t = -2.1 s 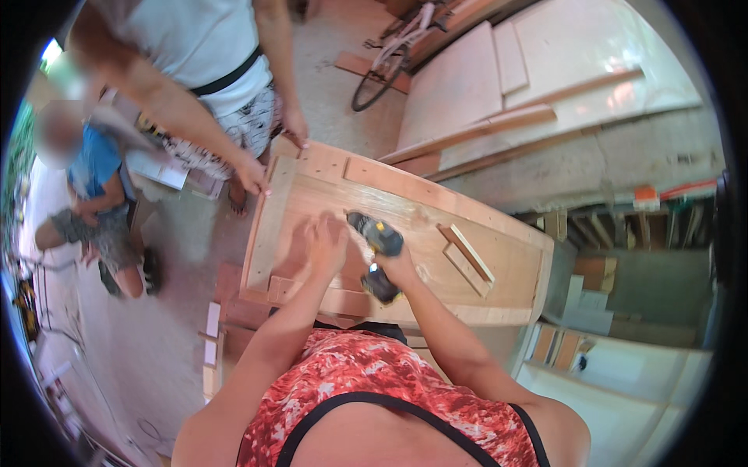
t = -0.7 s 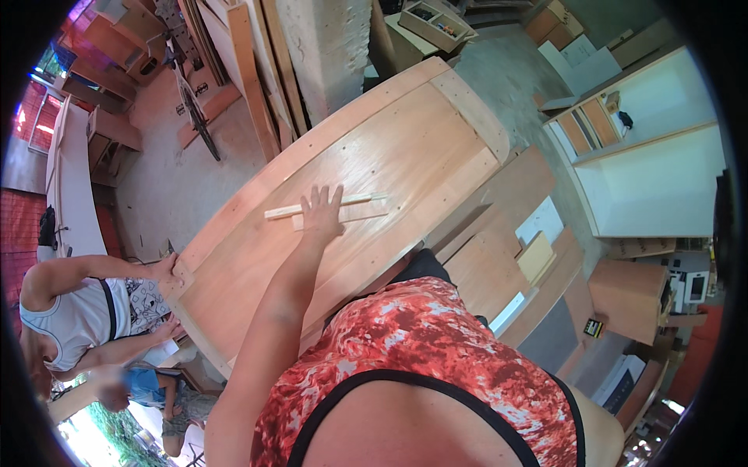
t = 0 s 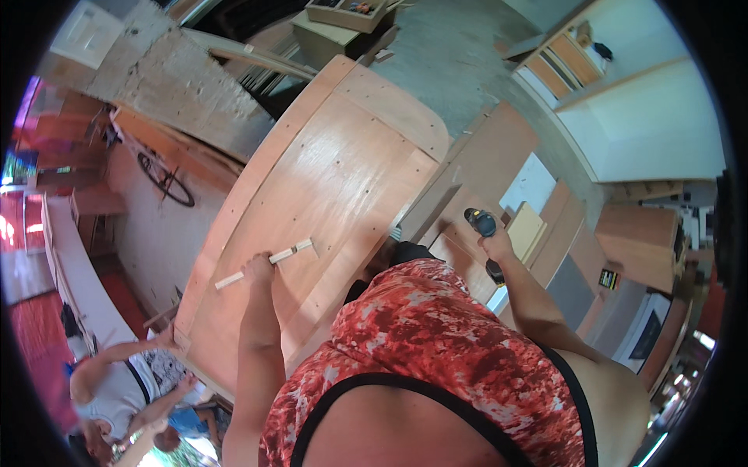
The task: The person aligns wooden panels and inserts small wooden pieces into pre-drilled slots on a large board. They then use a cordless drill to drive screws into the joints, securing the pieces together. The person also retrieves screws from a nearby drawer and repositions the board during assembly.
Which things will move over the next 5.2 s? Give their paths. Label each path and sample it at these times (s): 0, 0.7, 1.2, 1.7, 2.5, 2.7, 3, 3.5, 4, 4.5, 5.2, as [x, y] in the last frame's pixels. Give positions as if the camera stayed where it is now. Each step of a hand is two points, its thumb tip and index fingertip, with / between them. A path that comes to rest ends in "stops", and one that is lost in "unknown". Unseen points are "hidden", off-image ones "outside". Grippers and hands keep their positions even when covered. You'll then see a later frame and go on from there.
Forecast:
cordless drill: [484, 231] [519, 208] [510, 121] [508, 109] [429, 35] [433, 33] [430, 10] outside outside outside outside
bunch of small wooden strips: [273, 263] [347, 179] [346, 191] [352, 188] [397, 133] [414, 105] [432, 94] [415, 62] [384, 28] [347, 45] [334, 32]
left hand: [272, 265]/[269, 257] [341, 192]/[331, 189] [348, 192]/[343, 187] [349, 182]/[350, 183] [394, 150]/[388, 154] [419, 114]/[412, 124] [429, 96]/[422, 102] [422, 74]/[410, 83] [384, 41]/[380, 43] [346, 53]/[340, 62] [339, 41]/[330, 61]
right hand: [481, 242]/[485, 220] [512, 225]/[511, 213] [514, 144]/[509, 129] [515, 125]/[514, 123] [436, 45]/[432, 44] [441, 45]/[438, 44] [450, 48]/[445, 48] outside outside outside outside

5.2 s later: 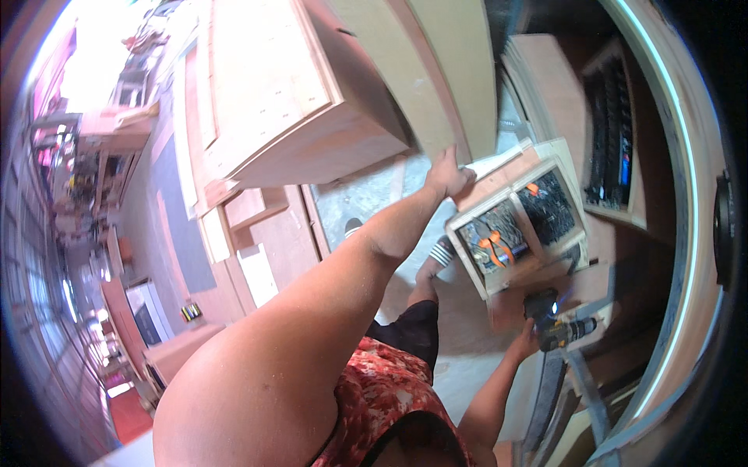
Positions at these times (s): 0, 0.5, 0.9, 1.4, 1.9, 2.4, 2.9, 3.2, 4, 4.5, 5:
plywood panel with white edge strip: [193, 111] [193, 111] [193, 111] [193, 111] [193, 111] [193, 111] [193, 111] [199, 127] [211, 128] [193, 137] [184, 137]
left hand: [470, 176]/[447, 147] [325, 331]/[320, 334] [293, 336]/[318, 339] [282, 322]/[290, 317] [243, 300]/[252, 305] [211, 269]/[227, 277] [194, 222]/[205, 226] [203, 215]/[218, 220] [209, 221]/[221, 222] [194, 216]/[208, 214] [188, 215]/[200, 216]
right hand: [530, 317]/[536, 318] [491, 334]/[509, 331] [408, 323]/[420, 311] [308, 281]/[318, 263] [263, 248]/[275, 239] [255, 238]/[269, 233] [258, 182]/[275, 187] [257, 170]/[265, 177] [269, 171]/[276, 177] [254, 171]/[265, 179] [256, 179]/[268, 188]

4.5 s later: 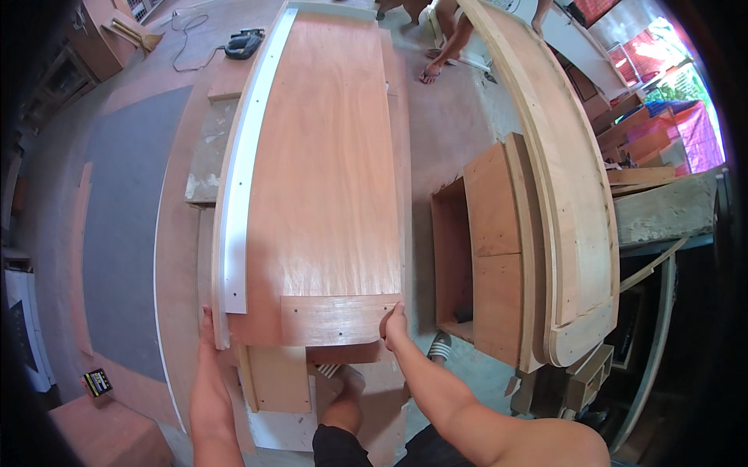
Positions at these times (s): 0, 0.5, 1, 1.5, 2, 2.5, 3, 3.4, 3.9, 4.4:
plywood panel with white edge strip: [316, 173] [321, 168] [333, 163] [372, 117] [527, 145] [567, 205] [570, 220] [585, 207] [596, 180] [587, 174]
left hand: [205, 304]/[225, 304] [225, 321]/[236, 320] [227, 322]/[241, 320] [197, 311]/[216, 301] [433, 361]/[426, 340] [538, 354]/[531, 341] [532, 350]/[525, 332] [520, 357]/[509, 337] [524, 356]/[514, 344] [523, 344]/[513, 334]
right hand: [402, 301]/[390, 308] [412, 318]/[401, 326] [422, 313]/[416, 325] [493, 284]/[490, 292] [611, 254]/[598, 258] [624, 273]/[620, 272] [619, 286]/[619, 285] [559, 360]/[560, 336] [569, 351]/[571, 329] [555, 354]/[556, 331]

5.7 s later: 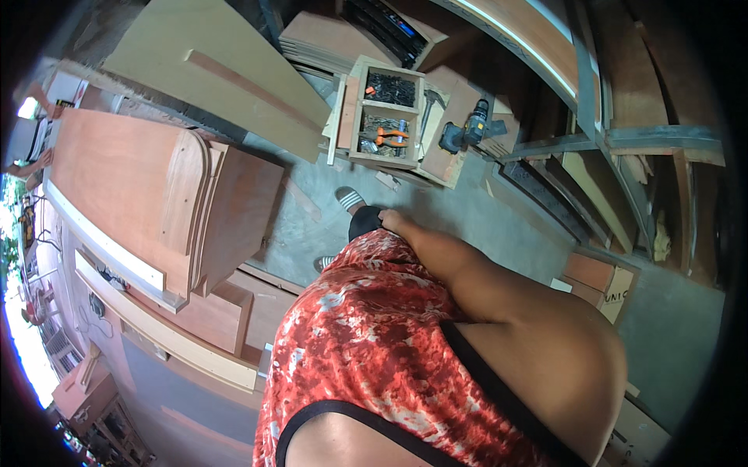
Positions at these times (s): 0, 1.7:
left hand: [285, 317]/[291, 321] [302, 290]/[299, 295]
right hand: [375, 222]/[378, 220] [431, 235]/[432, 231]

